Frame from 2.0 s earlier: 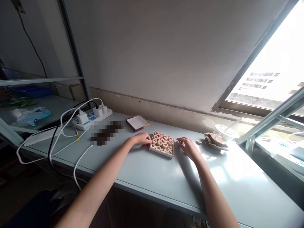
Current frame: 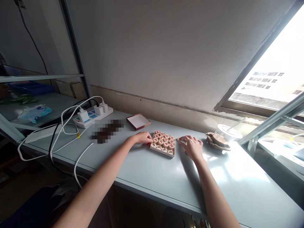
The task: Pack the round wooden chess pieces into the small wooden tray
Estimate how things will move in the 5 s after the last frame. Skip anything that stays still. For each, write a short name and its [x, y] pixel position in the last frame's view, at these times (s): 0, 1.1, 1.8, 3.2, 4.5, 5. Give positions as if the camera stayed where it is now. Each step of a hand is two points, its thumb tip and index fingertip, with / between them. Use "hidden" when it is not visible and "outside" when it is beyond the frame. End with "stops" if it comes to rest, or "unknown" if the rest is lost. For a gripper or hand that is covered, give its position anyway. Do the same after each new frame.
round wooden chess piece: hidden [193, 147] hidden [185, 144] hidden hidden
round wooden chess piece: hidden [191, 152] hidden hidden [187, 150] [173, 148]
left hand: [154, 143]/[149, 147] [156, 140]/[149, 147] [157, 143]/[149, 147] [156, 143]/[149, 147] [156, 143]/[150, 146] [154, 133]/[149, 137]
right hand: [181, 141]/[181, 140] [156, 146]/[154, 143] [180, 139]/[179, 137] [184, 144]/[182, 142] [184, 149]/[187, 148] [175, 148]/[174, 146]

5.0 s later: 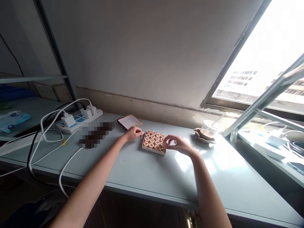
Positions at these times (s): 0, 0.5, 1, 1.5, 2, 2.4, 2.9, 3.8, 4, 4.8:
yellow printed box lid: [130, 122] [130, 121] [153, 115] [161, 127] [156, 139] [155, 142] [155, 142] [155, 142] [155, 142] [143, 120]
left hand: [145, 132]/[141, 137] [132, 129]/[134, 128] [145, 121]/[144, 120] [149, 126]/[149, 128] [148, 133]/[141, 137] [148, 138]/[140, 141] [147, 136]/[141, 144] [143, 130]/[141, 132] [148, 134]/[147, 132] [136, 117]/[133, 108]
right hand: [165, 146]/[165, 144] [163, 151]/[161, 150] [168, 131]/[166, 128] [171, 130]/[174, 142] [165, 138]/[172, 149] [163, 141]/[172, 149] [163, 141]/[172, 149] [169, 137]/[175, 145] [164, 138]/[170, 147] [167, 133]/[166, 137]

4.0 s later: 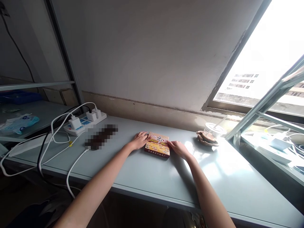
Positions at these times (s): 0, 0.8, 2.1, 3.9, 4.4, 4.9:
yellow printed box lid: [158, 145] [146, 123] [129, 127] stops
round wooden chess piece: hidden hidden [165, 142] [172, 141] stops
left hand: [151, 137]/[150, 135] [140, 120]/[136, 111] [148, 133]/[149, 137] [145, 133]/[147, 137] [146, 134]/[148, 138] [147, 135]/[148, 138]
right hand: [167, 140]/[173, 150] [170, 136]/[168, 139] [165, 142]/[164, 142] unknown

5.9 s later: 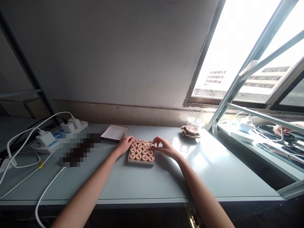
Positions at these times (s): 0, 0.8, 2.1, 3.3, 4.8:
round wooden chess piece: [152, 146] [152, 151] [153, 154] hidden hidden
right hand: [153, 147]/[155, 144] [151, 154]/[150, 150] [155, 156]/[156, 153] [157, 144]/[153, 138] [153, 147]/[150, 141]

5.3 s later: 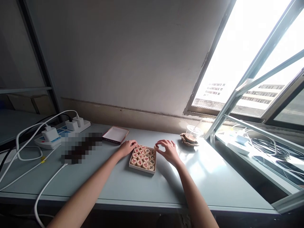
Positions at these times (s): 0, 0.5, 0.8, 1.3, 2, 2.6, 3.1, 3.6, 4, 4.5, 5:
round wooden chess piece: hidden hidden [152, 160] [165, 149] [165, 149] [170, 150] hidden hidden hidden hidden hidden
round wooden chess piece: hidden hidden hidden hidden hidden hidden hidden hidden [150, 162] [158, 152] [163, 151]
right hand: [156, 148]/[156, 147] [151, 159]/[148, 152] [148, 164]/[145, 157] [164, 150]/[163, 145] [164, 149]/[161, 146] [168, 151]/[168, 148] [166, 150]/[163, 146] [151, 158]/[149, 153] [147, 167]/[145, 161] [157, 154]/[157, 150] [162, 152]/[159, 151]

